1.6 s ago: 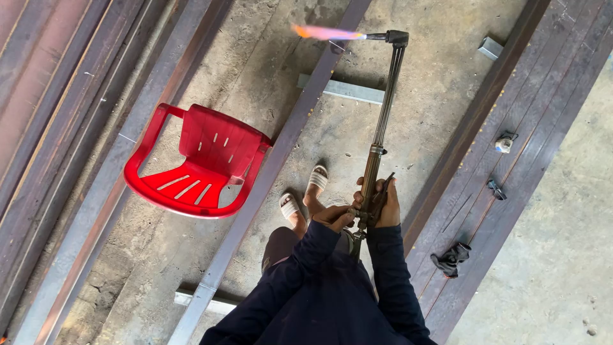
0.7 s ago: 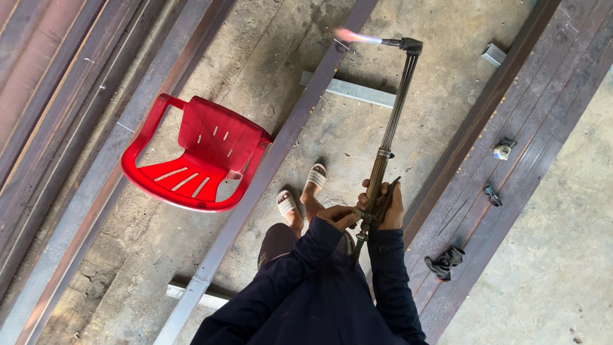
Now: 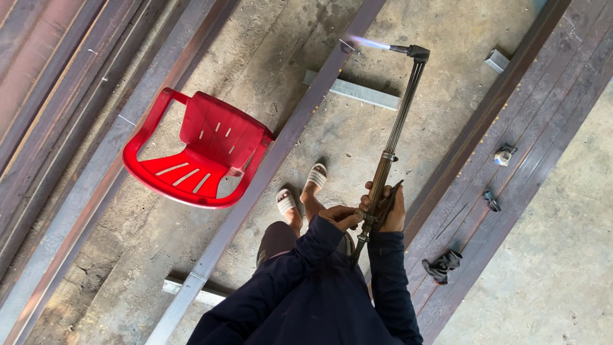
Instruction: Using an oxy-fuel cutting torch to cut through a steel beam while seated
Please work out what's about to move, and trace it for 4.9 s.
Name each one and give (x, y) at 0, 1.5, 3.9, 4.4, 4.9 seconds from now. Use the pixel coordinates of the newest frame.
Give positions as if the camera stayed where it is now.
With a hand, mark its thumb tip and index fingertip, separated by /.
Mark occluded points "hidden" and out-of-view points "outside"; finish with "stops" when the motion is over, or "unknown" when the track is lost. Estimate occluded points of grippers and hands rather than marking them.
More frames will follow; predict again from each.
oxy-fuel cutting torch: (389, 156) (444, 77) (332, 113) (317, 125) (324, 99)
red plastic chair: (201, 149) (218, 97) (228, 148) (225, 135) (221, 128)
small lighter: hidden hidden (317, 130) (305, 147) (315, 121)
left hand: (358, 216)/(357, 208) (218, 97)/(223, 102) (155, 112)/(152, 126) (155, 106)/(158, 116) (146, 84)/(148, 76)
right hand: (401, 187)/(385, 195) (444, 101)/(427, 104) (321, 128)/(314, 130) (306, 143)/(297, 145) (313, 115)/(310, 113)

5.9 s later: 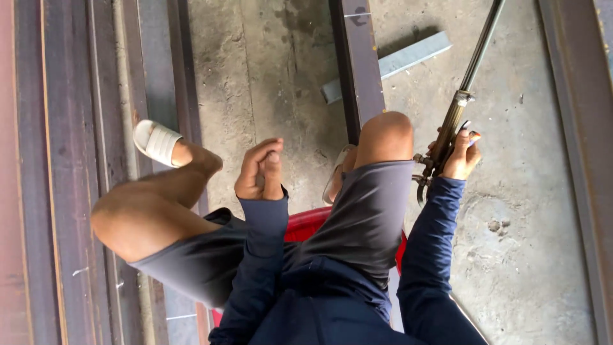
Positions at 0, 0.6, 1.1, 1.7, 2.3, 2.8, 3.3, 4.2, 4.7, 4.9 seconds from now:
oxy-fuel cutting torch: (463, 98) (466, 108) (426, 74) (387, 86) (394, 82) (406, 74) (421, 66) (390, 85) stops
small lighter: (473, 138) (476, 148) (445, 108) (409, 110) (160, 13) hidden hidden hidden hidden hidden
left hand: (273, 152)/(279, 144) (295, 139)/(301, 134) (376, 102)/(370, 104) (412, 110)/(405, 102) (161, 4)/(157, 1) unknown
right hand: (466, 129)/(461, 133) (472, 142)/(449, 142) (432, 101)/(421, 115) (399, 111)/(395, 121) (408, 104)/(402, 106) unknown

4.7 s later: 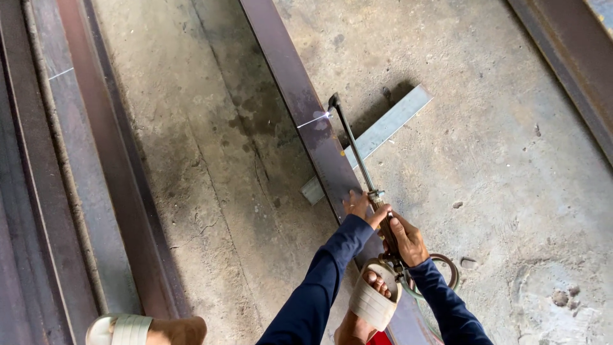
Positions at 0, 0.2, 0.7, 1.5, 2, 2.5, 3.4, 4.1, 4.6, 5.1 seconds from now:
left hand: (391, 207)/(365, 193) (392, 213)/(365, 195) (396, 212)/(367, 194) (399, 207)/(379, 202) (397, 209)/(378, 203) (397, 210)/(370, 196) (395, 209)/(373, 198) (396, 212)/(365, 192) stops

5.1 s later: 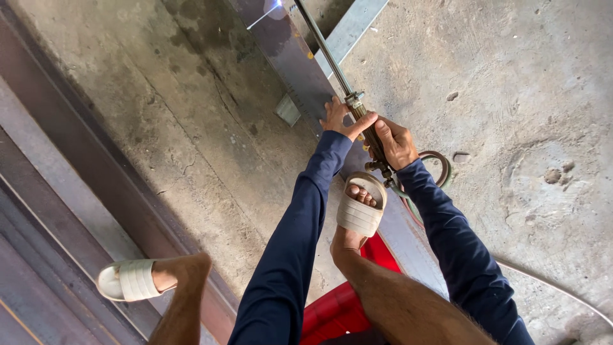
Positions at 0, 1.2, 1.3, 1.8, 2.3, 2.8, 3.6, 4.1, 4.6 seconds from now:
oxy-fuel cutting torch: (353, 100) (370, 111) (373, 110) (344, 105) (345, 109) (353, 106) (346, 95) (343, 99) (350, 109)
left hand: (372, 117)/(345, 102) (40, 202)/(55, 196) outside (181, 226)/(192, 218) (347, 124)/(346, 118) (350, 118)/(350, 113) (343, 114)/(344, 112) (342, 115)/(341, 112) (353, 112)/(350, 99)
right hand: (376, 122)/(363, 116) (395, 130)/(386, 141) (397, 129)/(388, 142) (367, 129)/(357, 127) (369, 133)/(362, 124) (376, 137)/(369, 125) (372, 121)/(362, 109) (368, 124)/(359, 110) (375, 133)/(363, 124)

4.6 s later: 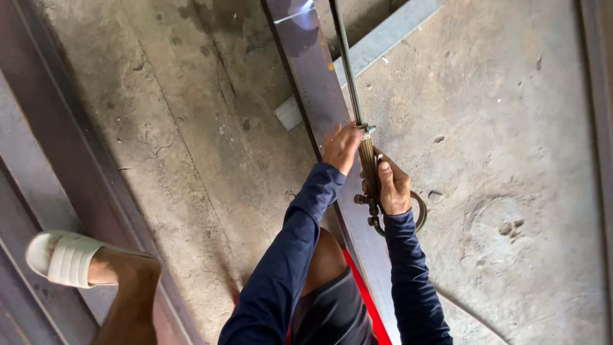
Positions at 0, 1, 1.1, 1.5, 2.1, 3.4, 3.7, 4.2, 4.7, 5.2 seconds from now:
oxy-fuel cutting torch: (364, 132) (363, 126) (361, 126) (359, 124) (363, 124) (366, 134) (360, 140) (364, 153) (383, 148) (418, 178)
left hand: (362, 135)/(358, 121) (383, 147)/(361, 139) (383, 147)/(361, 138) (381, 149)/(358, 138) (385, 146)/(362, 136) (381, 158)/(366, 144) (371, 163)/(359, 143) (314, 163)/(313, 151) (284, 214)/(282, 196) (319, 299)/(314, 290)
right hand: (385, 161)/(371, 149) (383, 148)/(366, 156) (384, 149)/(366, 158) (377, 146)/(362, 162) (382, 144)/(366, 162) (380, 161)/(364, 169) (372, 169)/(363, 163) (377, 183)/(364, 174) (404, 186)/(393, 171) (439, 225)/(425, 198)

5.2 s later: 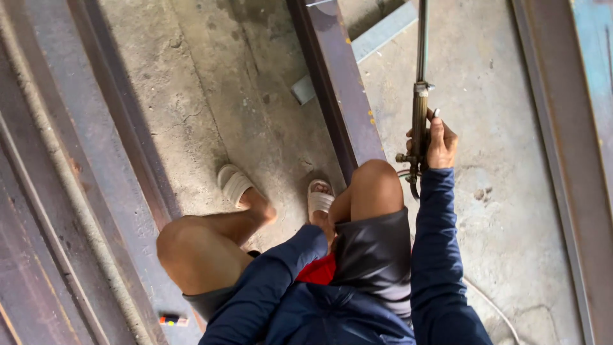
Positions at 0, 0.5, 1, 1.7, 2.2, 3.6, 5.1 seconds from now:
oxy-fuel cutting torch: (421, 90) (509, 49) (569, 84) (397, 76) (452, 109) (374, 89) (379, 85)
left hand: (331, 242)/(326, 236) (339, 190)/(332, 181) (337, 175)/(333, 164) (359, 119)/(351, 115) (358, 141)/(358, 123) (384, 117)/(369, 94) (397, 100)/(374, 96)
right hand: (439, 118)/(425, 112) (551, 78)/(516, 79) (427, 183)/(427, 163) (417, 101)/(401, 97) (465, 138)/(450, 125) (395, 104)/(386, 100) (397, 95)/(385, 96)

